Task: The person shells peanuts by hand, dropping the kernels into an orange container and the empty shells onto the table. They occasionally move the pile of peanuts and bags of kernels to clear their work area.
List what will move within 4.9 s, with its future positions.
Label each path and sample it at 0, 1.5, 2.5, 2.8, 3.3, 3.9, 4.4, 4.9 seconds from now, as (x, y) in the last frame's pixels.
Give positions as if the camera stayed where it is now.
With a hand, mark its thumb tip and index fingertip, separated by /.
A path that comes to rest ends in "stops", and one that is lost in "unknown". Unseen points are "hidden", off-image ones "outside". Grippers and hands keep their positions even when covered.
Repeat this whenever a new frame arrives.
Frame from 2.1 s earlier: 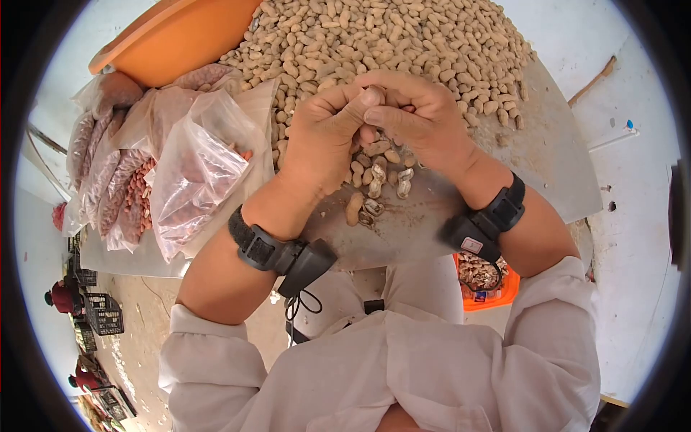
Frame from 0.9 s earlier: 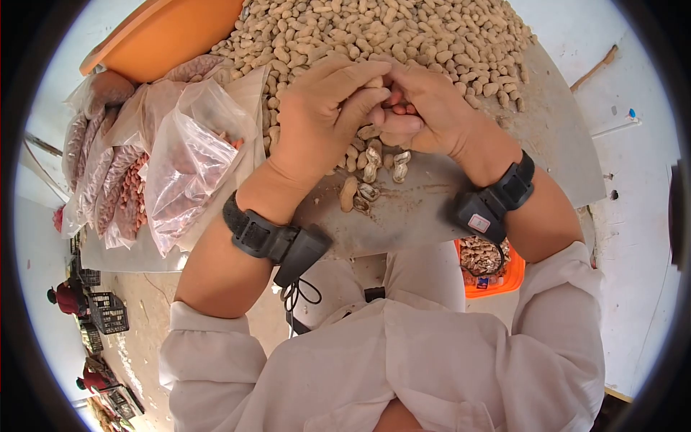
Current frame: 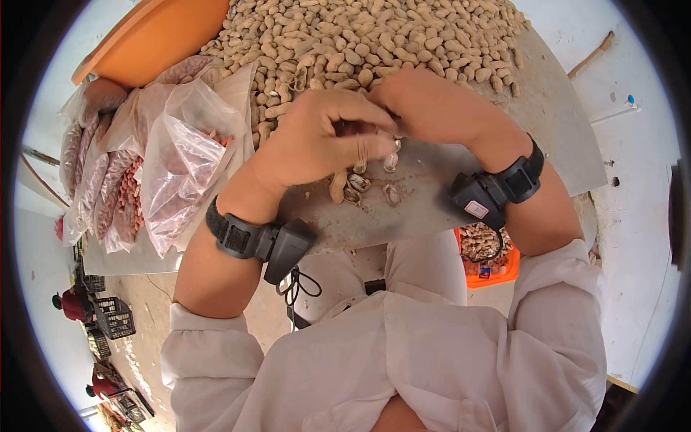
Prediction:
peanut pod: hidden (358, 70) (353, 76) (356, 70) (334, 65) (364, 87) hidden hidden
handful of red peanut kernels: hidden hidden (382, 75) (389, 72) hidden hidden (415, 74) hidden
left hand: (385, 145)/(390, 130) (356, 82)/(361, 66) (352, 74)/(360, 82) (343, 63)/(357, 75) (322, 59)/(344, 57) (362, 96)/(367, 81) (381, 124)/(382, 117) (360, 91)/(361, 83)
right hand: (385, 125)/(380, 113) (369, 60)/(357, 62) (350, 98)/(333, 66) (358, 92)/(343, 61) (371, 84)/(368, 80) (380, 101)/(360, 94) (391, 60)/(375, 64) (393, 106)/(376, 99)

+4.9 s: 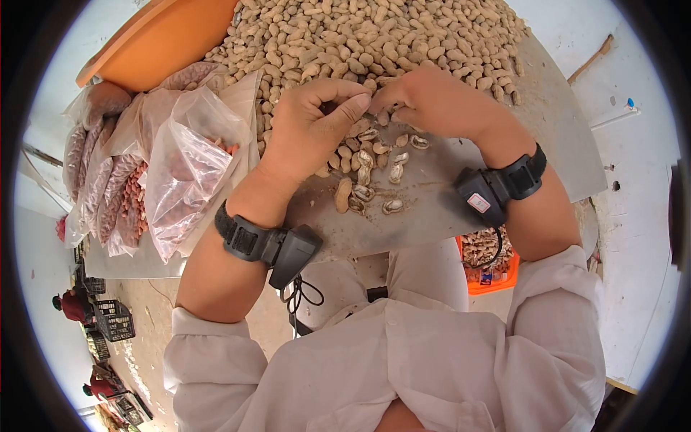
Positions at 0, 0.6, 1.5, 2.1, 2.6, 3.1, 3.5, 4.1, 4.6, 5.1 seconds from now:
peanut pod: hidden (367, 67) (347, 77) (355, 78) (361, 78) (347, 75) (356, 81) (358, 82) (340, 72) (380, 90)
handful of red peanut kernels: hidden hidden hidden hidden hidden hidden hidden (414, 73) (406, 101) (387, 108)
left hand: (365, 101)/(365, 94) (367, 96)/(363, 79) (349, 75)/(350, 83) (350, 78)/(351, 83) (354, 78)/(353, 84) (326, 66)/(338, 64) (348, 80)/(360, 84) (340, 76)/(352, 78) (331, 71)/(343, 65) (370, 96)/(382, 79)
right hand: (397, 116)/(380, 109) (379, 64)/(363, 61) (361, 86)/(356, 80) (365, 83)/(368, 95) (371, 71)/(380, 93) (370, 83)/(363, 96) (371, 86)/(357, 72) (372, 79)/(369, 76) (375, 81)/(369, 98) (373, 63)/(360, 89)

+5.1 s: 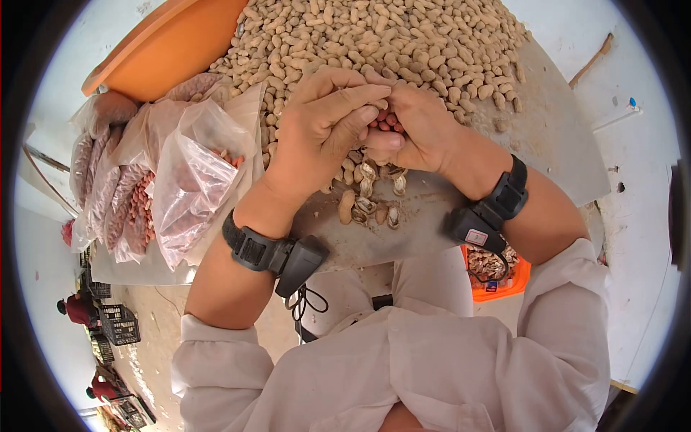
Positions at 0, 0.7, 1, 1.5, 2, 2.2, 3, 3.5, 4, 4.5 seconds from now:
peanut pod: (379, 104) (346, 88) (332, 82) hidden hidden hidden hidden hidden hidden hidden
peanut pod: hidden hidden hidden hidden hidden hidden (359, 91) (355, 91) (357, 85) (358, 75)
handful of red peanut kernels: (388, 121) (377, 119) (378, 119) hidden hidden hidden hidden hidden hidden (385, 104)
left hand: (370, 110)/(382, 93) (347, 86)/(356, 80) (320, 73)/(344, 79) (390, 159)/(396, 155) (384, 130)/(390, 127) (368, 114)/(373, 106) (362, 106)/(362, 105) (362, 99)/(359, 107) (358, 95)/(366, 99) (354, 90)/(361, 86)
right hand: (373, 76)/(360, 103) (367, 93)/(357, 112) (365, 95)/(346, 110) (385, 76)/(391, 88) (401, 125)/(400, 118) (394, 128)/(393, 120) (365, 91)/(359, 92) (362, 93)/(354, 93) (371, 82)/(361, 84) (376, 70)/(357, 79)

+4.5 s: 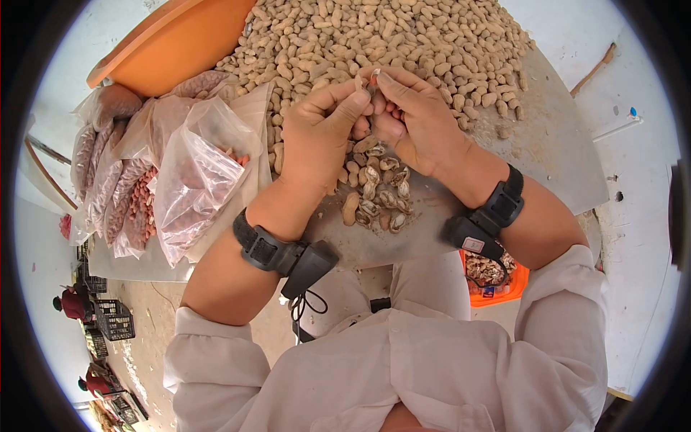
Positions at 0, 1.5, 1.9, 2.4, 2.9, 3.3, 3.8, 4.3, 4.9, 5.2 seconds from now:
peanut pod: hidden hidden hidden (363, 89) (361, 90) (359, 96) (360, 89) (362, 87) (374, 93) (342, 81)
handful of red peanut kernels: (393, 109) hidden (419, 111) (400, 107) (397, 102) (395, 98) (390, 105) (385, 113) (393, 111) (393, 108)
left hand: (363, 94)/(370, 90) (385, 141)/(392, 135) (376, 127)/(381, 112) (362, 100)/(366, 92) (360, 95)/(364, 81) (358, 100)/(363, 88) (356, 96)/(361, 85) (356, 92)/(365, 84) (362, 95)/(364, 85) (323, 79)/(329, 71)
right hand: (385, 76)/(367, 83) (425, 138)/(408, 127) (411, 127)/(409, 118) (383, 85)/(372, 85) (369, 98)/(362, 96) (370, 104)/(368, 106) (374, 91)/(368, 102) (379, 82)/(367, 99) (389, 80)/(375, 95) (384, 83)/(376, 91)

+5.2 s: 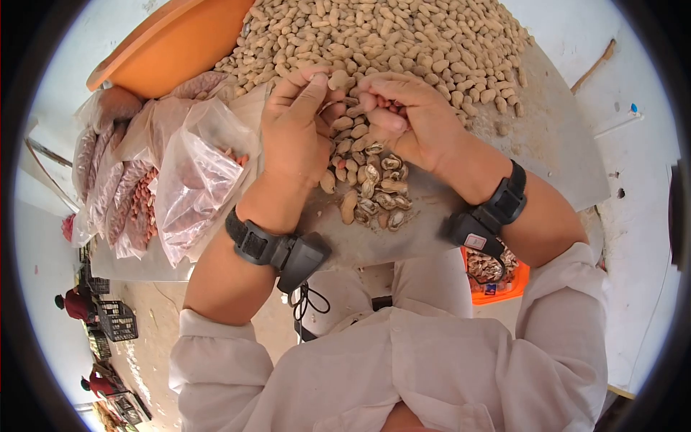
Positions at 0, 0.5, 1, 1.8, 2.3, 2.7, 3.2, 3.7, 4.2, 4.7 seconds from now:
left hand: (319, 78)/(326, 70) (394, 154)/(402, 148) (368, 137)/(375, 129) (289, 74)/(297, 65) (316, 86)/(315, 78) (320, 80)/(320, 67) (352, 105)/(366, 81) (347, 98)/(363, 88) (347, 99)/(357, 83) (340, 91)/(344, 75)
right hand: (380, 81)/(372, 89) (260, 55)/(270, 61) (180, 94)/(189, 98) (345, 167)/(336, 163) (233, 100)/(246, 93) (257, 86)/(256, 83) (409, 141)/(399, 127) (434, 135)/(422, 121) (402, 101)/(395, 97) (359, 78)/(356, 70)

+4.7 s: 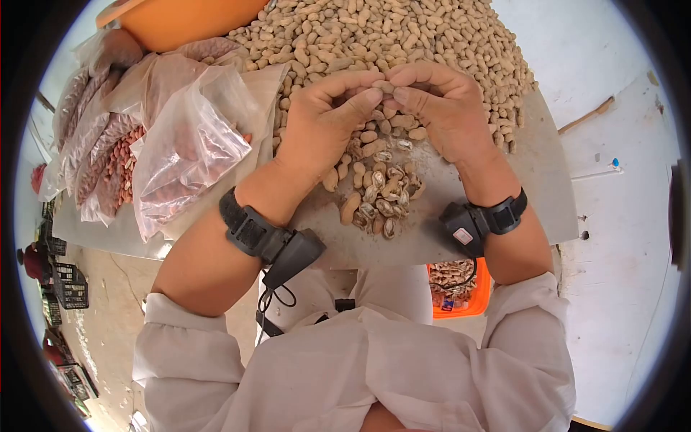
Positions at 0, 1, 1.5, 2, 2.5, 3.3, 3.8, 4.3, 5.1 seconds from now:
peanut pod: (383, 87) (390, 117) (396, 94) (394, 115) (402, 128) hidden hidden hidden hidden
peanut pod: hidden hidden hidden hidden hidden (405, 99) (396, 104) (394, 111) (397, 111)
left hand: (376, 96)/(381, 80) (389, 115)/(393, 123) (386, 97)/(392, 92) (387, 120)/(405, 104) (399, 141)/(407, 125) (400, 115)/(400, 90) (397, 114)/(397, 97) (393, 116)/(395, 107) (391, 106)/(404, 107)
right hand: (400, 88)/(398, 80) (397, 125)/(379, 106) (409, 95)/(394, 82) (406, 100)/(389, 100) (418, 147)/(414, 144) (424, 105)/(410, 97) (413, 107)/(404, 93) (391, 120)/(379, 102) (417, 111)/(396, 101)

